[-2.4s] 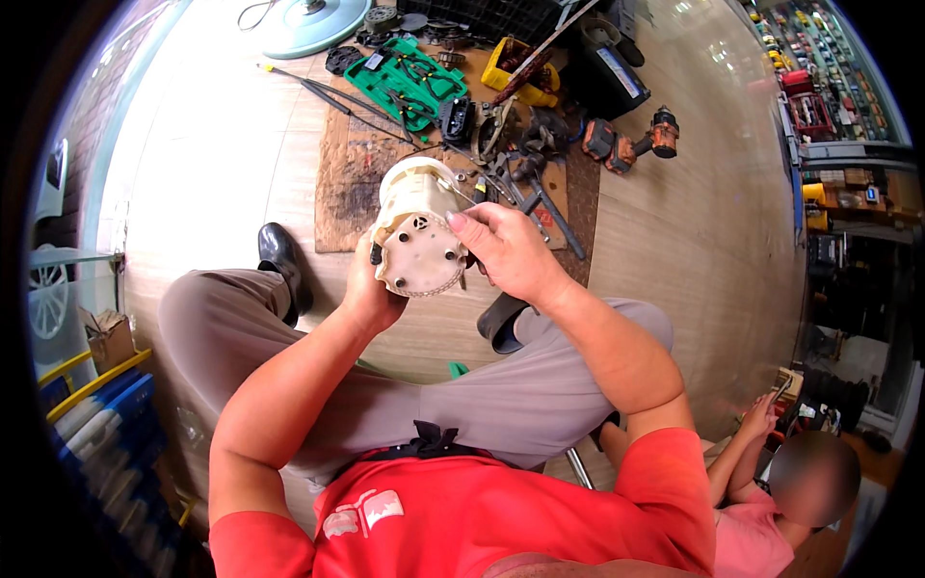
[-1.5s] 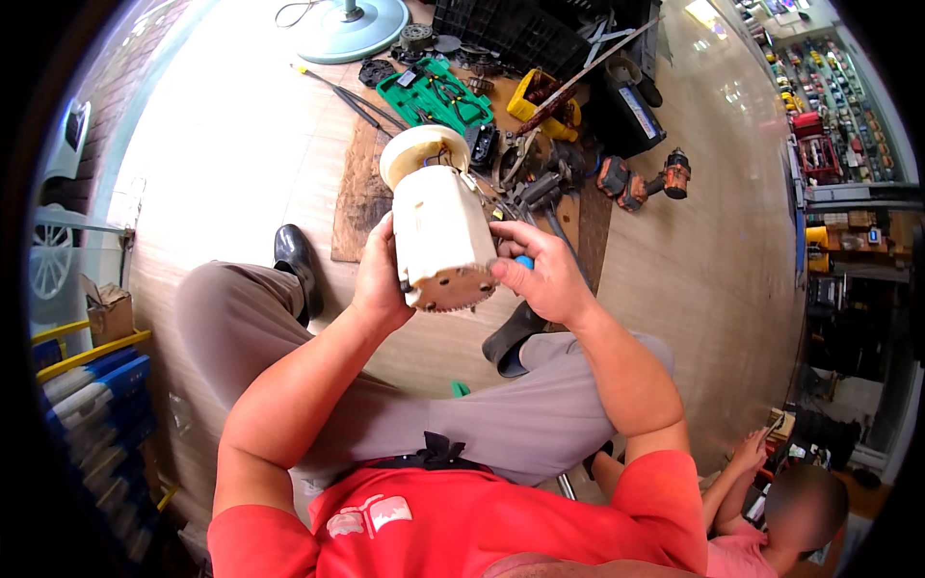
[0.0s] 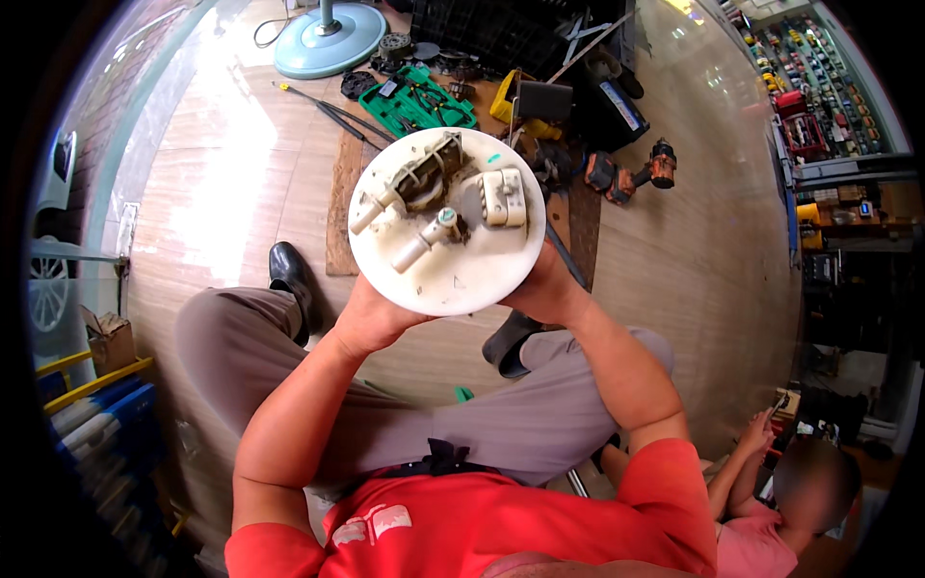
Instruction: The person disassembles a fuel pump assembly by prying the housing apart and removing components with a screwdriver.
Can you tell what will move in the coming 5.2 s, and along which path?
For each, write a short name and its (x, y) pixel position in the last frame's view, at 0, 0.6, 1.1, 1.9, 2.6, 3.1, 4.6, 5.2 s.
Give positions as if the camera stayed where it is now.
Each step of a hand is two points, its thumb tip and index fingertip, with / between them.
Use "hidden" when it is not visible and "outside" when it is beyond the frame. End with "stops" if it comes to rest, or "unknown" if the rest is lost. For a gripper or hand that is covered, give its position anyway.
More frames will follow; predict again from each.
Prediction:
white plastic fuel pump assembly: (447, 224) (481, 231) (523, 294) (484, 236) (497, 294) (504, 266) (431, 278) (453, 316)
left hand: (453, 310)/(440, 230) (463, 312)/(444, 226) (487, 354)/(458, 241) (474, 308)/(399, 216) (476, 306)/(441, 225) (454, 307)/(430, 205) (416, 251)/(417, 248) (432, 293)/(435, 291)
right hand: (481, 303)/(478, 222) (481, 302)/(482, 228) (531, 271)/(516, 212) (482, 310)/(482, 220) (498, 282)/(497, 209) (562, 224)/(510, 200) (450, 332)/(449, 245) (457, 282)/(435, 261)

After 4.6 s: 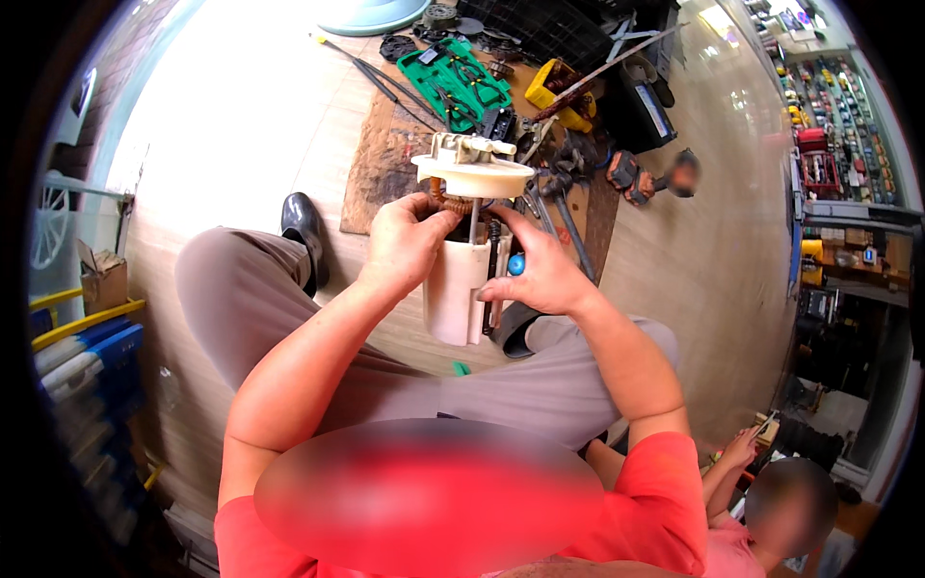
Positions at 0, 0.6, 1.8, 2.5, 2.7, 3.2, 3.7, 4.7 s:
white plastic fuel pump assembly: (465, 243) (484, 284) (451, 366) (451, 346) (449, 346) (442, 349) (443, 300) (427, 328)
left hand: (455, 213)/(453, 211) (467, 257)/(467, 256) (425, 358)/(447, 288) (405, 319)/(444, 285) (396, 337)/(438, 313) (396, 341)/(429, 304) (404, 311)/(397, 219) (397, 331)/(426, 291)
right hand: (481, 299)/(487, 213) (496, 249)/(472, 226) (461, 389)/(411, 314) (453, 395)/(414, 340) (457, 400)/(409, 345) (462, 414)/(398, 337) (466, 326)/(446, 270) (443, 349)/(414, 300)

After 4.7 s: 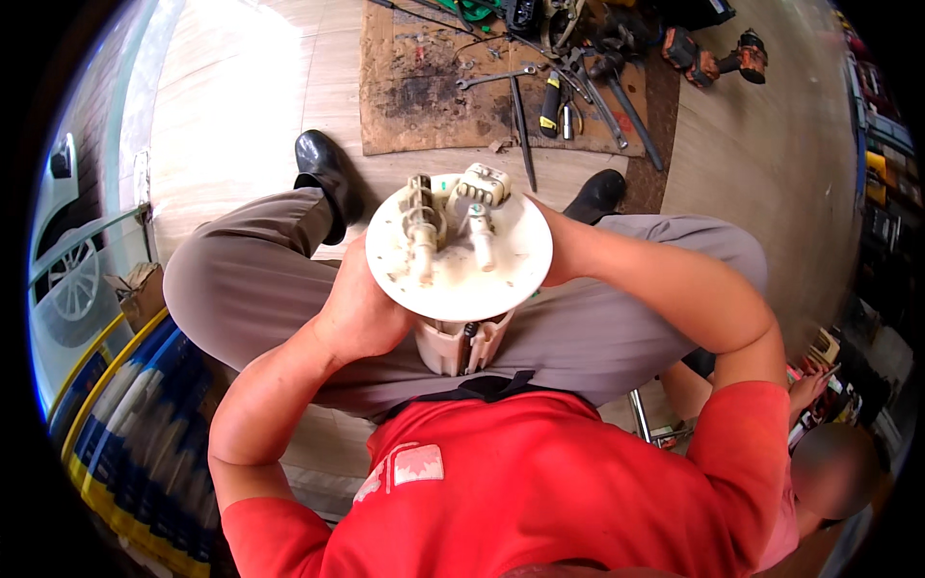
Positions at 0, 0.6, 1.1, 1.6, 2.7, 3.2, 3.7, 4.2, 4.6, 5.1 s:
white plastic fuel pump assembly: (460, 270) (454, 260) (461, 256) (475, 259) (560, 240) (539, 226) (534, 189) (538, 191) (513, 213) (511, 224)
blue-handled screwdriver: hidden hidden hidden hidden (614, 163) (614, 175) (608, 174) (602, 172) (597, 170) (587, 186)
left hand: (423, 281)/(450, 227) (423, 246)/(445, 209) (431, 267)/(448, 226) (431, 271)/(449, 248) (415, 180)/(445, 172) (391, 160)/(410, 145) (391, 160)/(397, 144) (393, 163)/(395, 146) (381, 165)/(385, 138) (363, 155)/(384, 135)
right hand: (486, 291)/(440, 236) (480, 243)/(448, 218) (486, 244)/(458, 227) (495, 271)/(458, 209) (579, 215)/(582, 135) (574, 208)/(567, 126) (596, 140)/(566, 98) (568, 142)/(557, 98) (587, 196)/(541, 105) (550, 235)/(528, 125)

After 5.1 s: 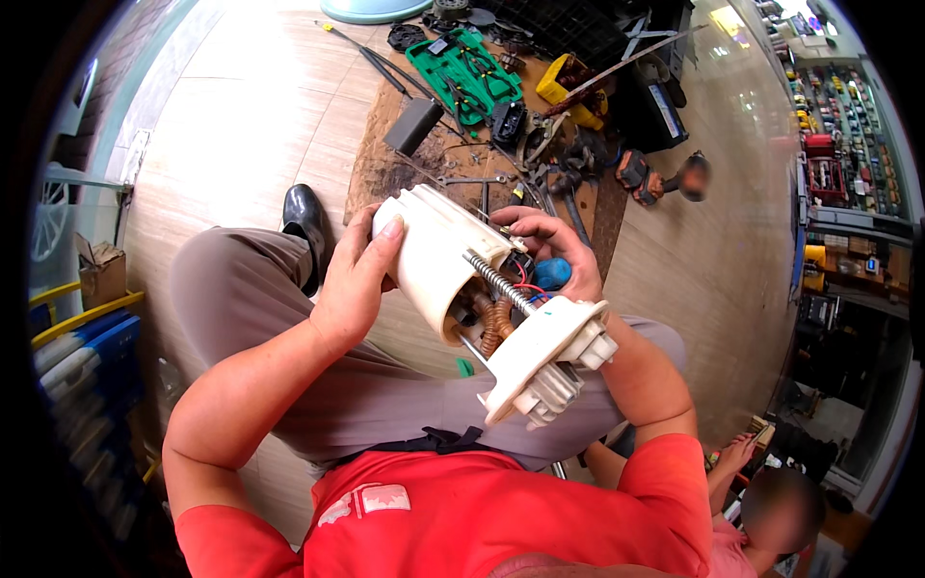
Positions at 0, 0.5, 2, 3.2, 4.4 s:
white plastic fuel pump assembly: (488, 296) (477, 302) (505, 286) (513, 231) (515, 223)
left hand: (390, 219)/(395, 209) (384, 214)/(397, 203) (407, 224)/(416, 221) (409, 223)/(441, 266) (415, 249)/(447, 246)
right hand: (519, 305)/(514, 226) (518, 343)/(511, 244) (532, 264)/(515, 222) (580, 206)/(548, 192) (565, 188)/(539, 193)

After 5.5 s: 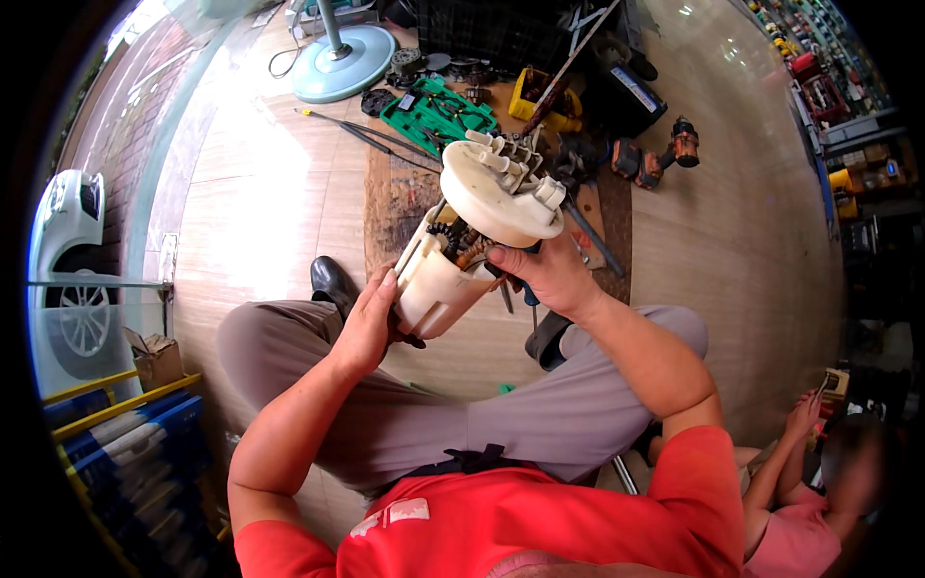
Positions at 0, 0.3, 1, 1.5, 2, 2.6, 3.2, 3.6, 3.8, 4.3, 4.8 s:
white plastic fuel pump assembly: (470, 238) (469, 244) (458, 244) (442, 246) (438, 246) (455, 245) (469, 242) (478, 240) (480, 235) (489, 243) (492, 242)
blue-handled screwdriver: (530, 293) (534, 274) (543, 230) (540, 275) (534, 280) (532, 286) (521, 295) (529, 274) (523, 281) hidden hidden
left hand: (390, 272)/(410, 264) (385, 269)/(407, 258) (403, 272)/(443, 289) (397, 270)/(439, 285) (401, 268)/(434, 266) (394, 274)/(433, 287) (394, 269)/(421, 261) (403, 273)/(424, 266) (403, 274)/(419, 262) (406, 277)/(412, 254) (410, 277)/(415, 250)
right hand: (491, 254)/(492, 211) (488, 278)/(497, 220) (499, 231)/(500, 208) (499, 235)/(495, 228) (493, 253)/(490, 234) (495, 250)/(488, 224) (512, 240)/(498, 211) (521, 233)/(512, 194) (522, 230)/(511, 197) (528, 242)/(517, 209) (557, 216)/(531, 189)

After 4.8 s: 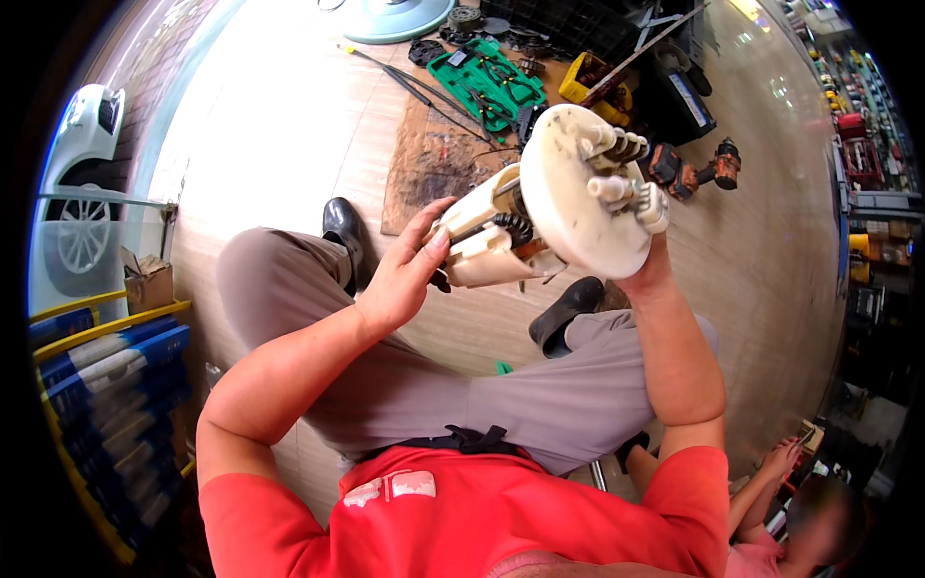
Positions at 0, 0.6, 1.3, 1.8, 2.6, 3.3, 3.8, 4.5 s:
white plastic fuel pump assembly: (542, 212) (543, 216) (540, 209) (519, 202) (514, 201) (515, 193) stops
left hand: (445, 231)/(451, 205) (445, 237)/(450, 200) (434, 224)/(457, 211) (419, 213)/(452, 221) (421, 216)/(462, 260) (433, 208)/(436, 256) (437, 215)/(449, 243) (433, 218)/(448, 245)
right hand: (618, 201)/(595, 167) (609, 198)/(591, 167) (606, 194)/(593, 156) (568, 226)/(565, 179) (569, 159)/(558, 169) (580, 170)/(568, 183) stops

